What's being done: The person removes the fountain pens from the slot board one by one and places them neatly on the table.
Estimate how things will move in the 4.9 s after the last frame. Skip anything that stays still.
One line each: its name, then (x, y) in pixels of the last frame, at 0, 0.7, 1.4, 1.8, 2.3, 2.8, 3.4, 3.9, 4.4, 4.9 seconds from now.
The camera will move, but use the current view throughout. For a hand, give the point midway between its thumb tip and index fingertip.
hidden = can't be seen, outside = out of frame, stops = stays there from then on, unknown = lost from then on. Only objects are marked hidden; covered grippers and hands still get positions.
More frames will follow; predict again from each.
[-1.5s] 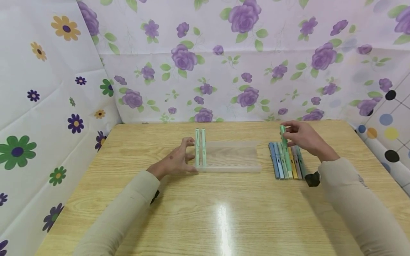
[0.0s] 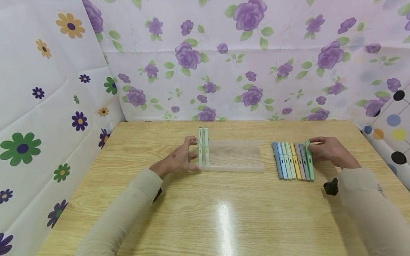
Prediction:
right hand: (303, 142) (302, 147) (305, 141) (292, 133) (274, 127) (261, 126) (245, 126) (233, 127) (214, 129) (203, 131)

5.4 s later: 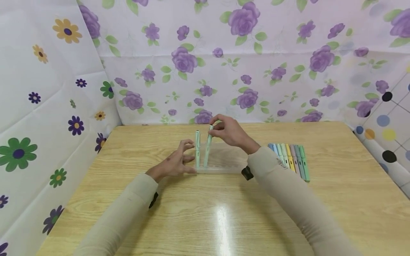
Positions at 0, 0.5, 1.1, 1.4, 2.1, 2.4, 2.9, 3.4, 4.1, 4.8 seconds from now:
pale mint fountain pen: (208, 146) (234, 145) (256, 145) (267, 145) (299, 149) (307, 154) (310, 162) stops
right hand: (207, 129) (227, 125) (248, 124) (259, 124) (290, 127) (298, 134) (302, 143) (301, 146) (303, 147) (295, 134)

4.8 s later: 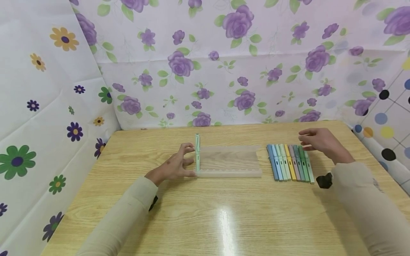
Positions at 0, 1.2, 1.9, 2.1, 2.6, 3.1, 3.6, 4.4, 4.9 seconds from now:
pale mint fountain pen: (197, 153) (197, 153) (197, 153) (197, 153) (197, 153) (197, 153) (200, 153) (213, 151) (230, 153)
right hand: (293, 134) (243, 131) (218, 136) (212, 137) (202, 138) (196, 137) (199, 138) (214, 132) (228, 132)

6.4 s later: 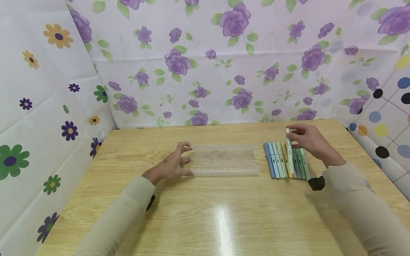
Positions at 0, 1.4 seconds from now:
pale mint fountain pen: (290, 151) (312, 164)
right hand: (281, 130) (305, 147)

